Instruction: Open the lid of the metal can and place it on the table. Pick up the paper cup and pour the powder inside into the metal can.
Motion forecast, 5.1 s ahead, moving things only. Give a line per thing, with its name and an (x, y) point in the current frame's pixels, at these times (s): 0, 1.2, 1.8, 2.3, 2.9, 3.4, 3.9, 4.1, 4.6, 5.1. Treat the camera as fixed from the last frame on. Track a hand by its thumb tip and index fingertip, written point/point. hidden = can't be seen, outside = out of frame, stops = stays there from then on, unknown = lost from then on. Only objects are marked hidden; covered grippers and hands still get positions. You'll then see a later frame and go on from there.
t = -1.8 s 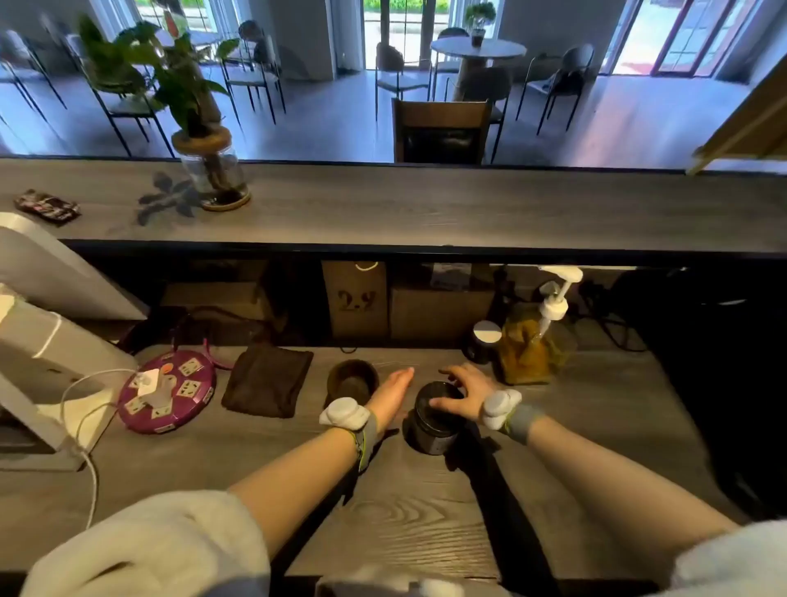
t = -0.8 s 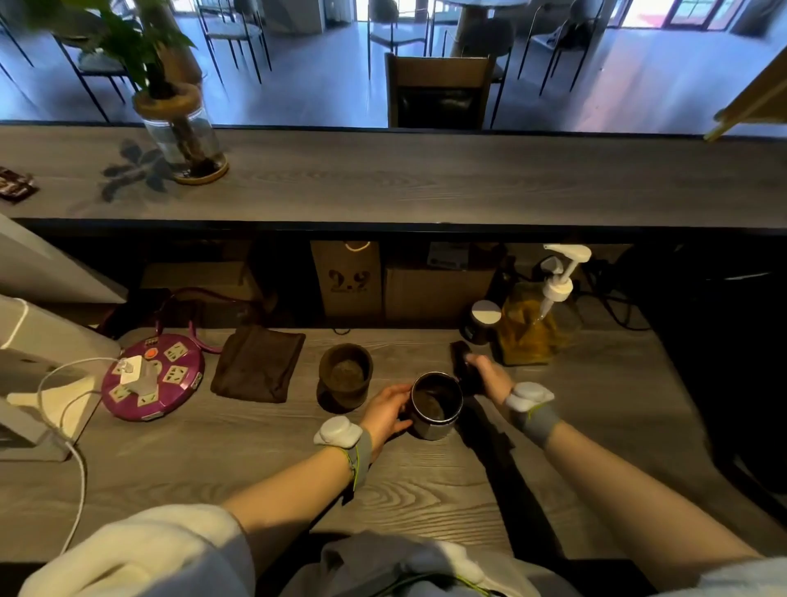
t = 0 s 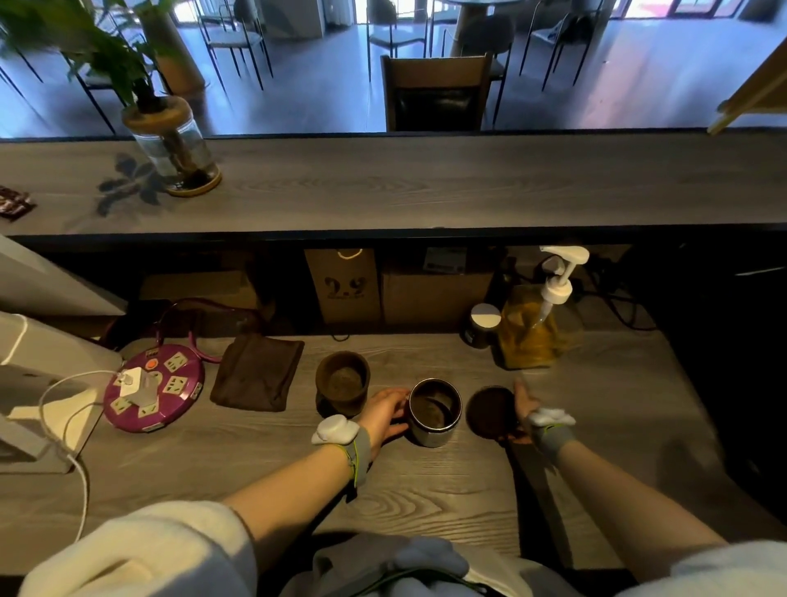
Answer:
brown paper cup: (343, 382) (343, 382) (336, 376) (319, 335) (379, 280) (445, 305) (476, 330) (479, 338) (485, 372) (481, 378)
left hand: (406, 394)/(413, 391) (309, 403)/(317, 394) (323, 390)/(325, 382) (298, 346)/(305, 334) (362, 299)/(362, 276) (424, 333)/(428, 302) (442, 360)/(450, 330) (438, 366)/(438, 340) (431, 445)/(396, 392) (430, 437)/(414, 392)
right hand: (511, 381)/(512, 409) (371, 410)/(370, 406) (357, 399)/(361, 384) (337, 368)/(330, 356) (415, 300)/(402, 280) (448, 349)/(454, 305) (467, 375)/(475, 321) (468, 379)/(476, 325) (486, 411)/(492, 359) (489, 412)/(487, 358)

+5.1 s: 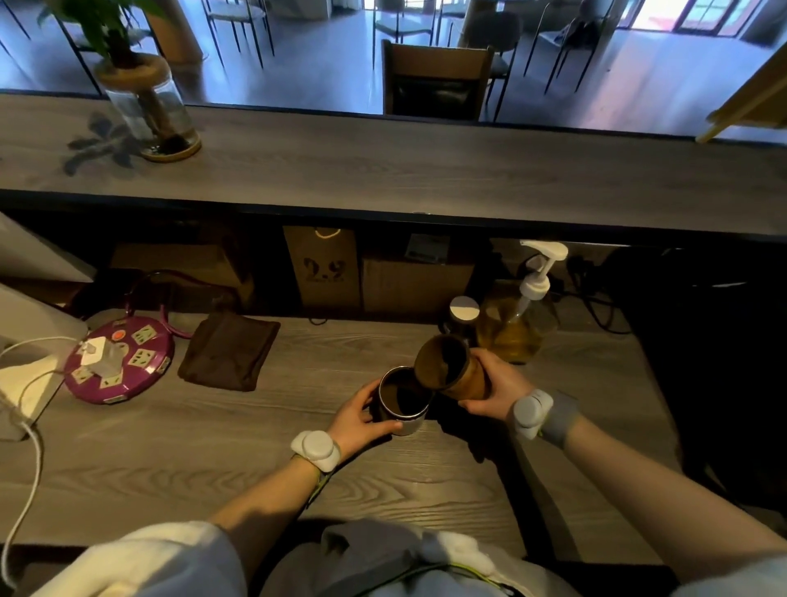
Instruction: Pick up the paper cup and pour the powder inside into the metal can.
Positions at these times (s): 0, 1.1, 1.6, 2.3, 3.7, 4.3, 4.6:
brown paper cup: (451, 368) (455, 376) (458, 376) (450, 377) (437, 377) stops
left hand: (398, 425)/(386, 380) (399, 423)/(388, 381) (394, 423)/(383, 379) (383, 414)/(379, 381) (379, 407)/(380, 384) stops
right hand: (459, 403)/(461, 350) (465, 397)/(455, 347) (465, 396)/(453, 344) (456, 392)/(443, 344) (444, 393)/(434, 346) stops

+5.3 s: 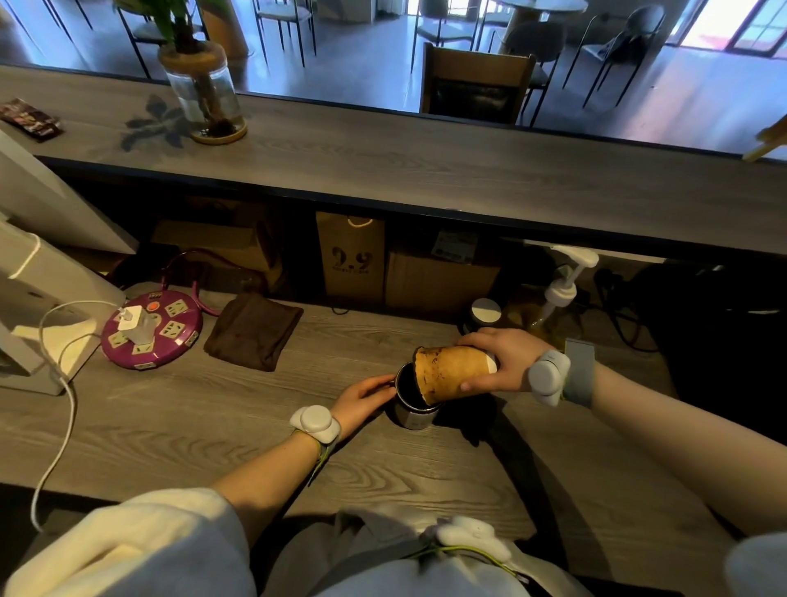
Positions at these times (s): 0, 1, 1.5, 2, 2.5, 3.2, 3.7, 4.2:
brown paper cup: (453, 373) (449, 374) (448, 375) (447, 374) (446, 374) (441, 372) stops
right hand: (460, 385)/(452, 340) (457, 385)/(450, 338) (455, 384)/(449, 340) (454, 385)/(449, 339) (451, 386)/(450, 341) (445, 381)/(446, 340) (443, 382)/(444, 340) (438, 380)/(443, 341)

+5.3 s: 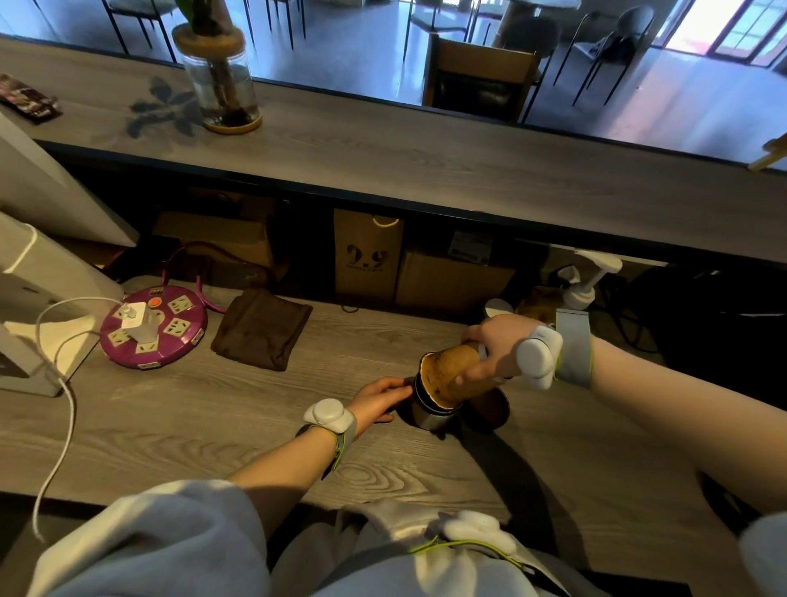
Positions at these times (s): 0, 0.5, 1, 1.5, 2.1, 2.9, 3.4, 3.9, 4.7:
brown paper cup: (454, 374) (455, 374) (457, 375) (456, 374) (456, 374) (454, 371) (469, 368) (490, 370) (464, 331)
left hand: (410, 387)/(408, 382) (410, 387)/(407, 383) (409, 385)/(408, 383) (408, 386)/(407, 384) (409, 387)/(408, 386) (406, 385)/(407, 386) (404, 384)/(408, 388) (400, 375)/(408, 384) (380, 340)/(394, 347)
right hand: (452, 379)/(462, 343) (453, 375)/(464, 343) (457, 376)/(467, 340) (452, 375)/(465, 341) (451, 372)/(466, 342) (455, 363)/(469, 350) (468, 358)/(494, 355) (494, 363)/(503, 352) (465, 357)/(475, 325)

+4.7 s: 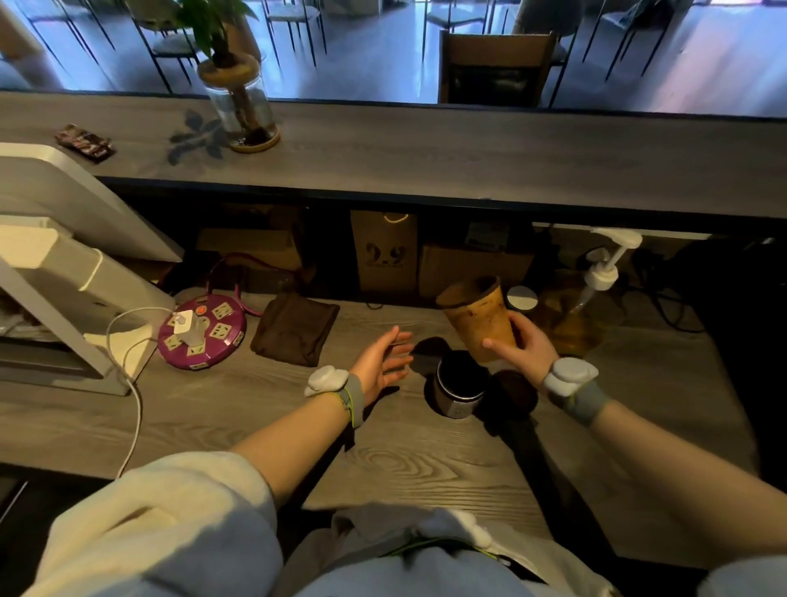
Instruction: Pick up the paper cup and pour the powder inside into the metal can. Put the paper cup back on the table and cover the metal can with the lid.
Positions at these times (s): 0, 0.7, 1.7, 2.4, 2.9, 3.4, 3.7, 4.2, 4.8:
brown paper cup: (478, 316) (393, 284) (373, 323) (379, 332) stops
left hand: (399, 330)/(413, 337) (371, 296)/(374, 290) (355, 336)/(350, 328) (357, 348)/(357, 339) (356, 349)/(355, 343) (363, 361)/(366, 363) (399, 372)/(403, 372) (427, 365)/(434, 366) (430, 363)/(440, 364)
right hand: (480, 341)/(490, 310) (394, 295)/(400, 281) (392, 326)/(381, 319) (397, 344)/(397, 337) (403, 344)/(396, 341) (423, 298)/(422, 304) (443, 297)/(438, 298) (496, 357)/(500, 357) (496, 403)/(524, 361)

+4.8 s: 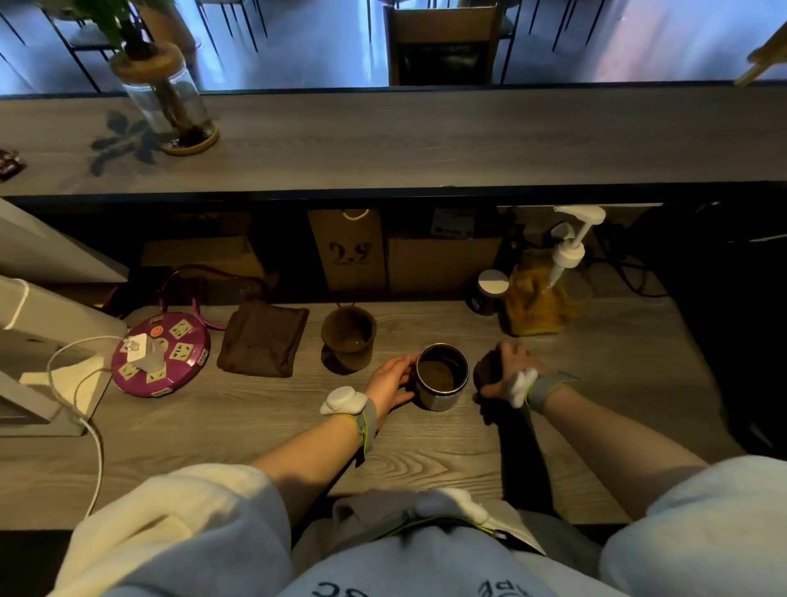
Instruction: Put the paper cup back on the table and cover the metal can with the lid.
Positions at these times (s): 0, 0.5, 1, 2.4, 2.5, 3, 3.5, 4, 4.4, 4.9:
dark round can lid: (488, 372) (467, 334) (439, 364) (438, 363) (436, 360) (440, 336) (443, 320) (444, 327) (439, 328) (444, 342)
metal cocoa powder can: (439, 377) (439, 378) (429, 385) (423, 384) (421, 382) (421, 368) (422, 350) (429, 356) (419, 356) (423, 369)
left hand: (409, 361)/(419, 361) (415, 365)/(422, 359) (414, 367)/(419, 360) (413, 360)/(420, 360) (402, 356)/(413, 363) (404, 338)/(441, 361) (406, 324)/(442, 348) (409, 331)/(445, 351) (404, 326)/(439, 354) (410, 338)/(442, 362)
right hand: (479, 392)/(501, 347) (458, 340)/(479, 330) (440, 395)/(437, 330) (441, 398)/(431, 334) (437, 394)/(433, 332) (434, 345)/(439, 317) (446, 342)/(438, 299) (430, 334)/(453, 319) (449, 351)/(430, 297) (450, 366)/(422, 317)

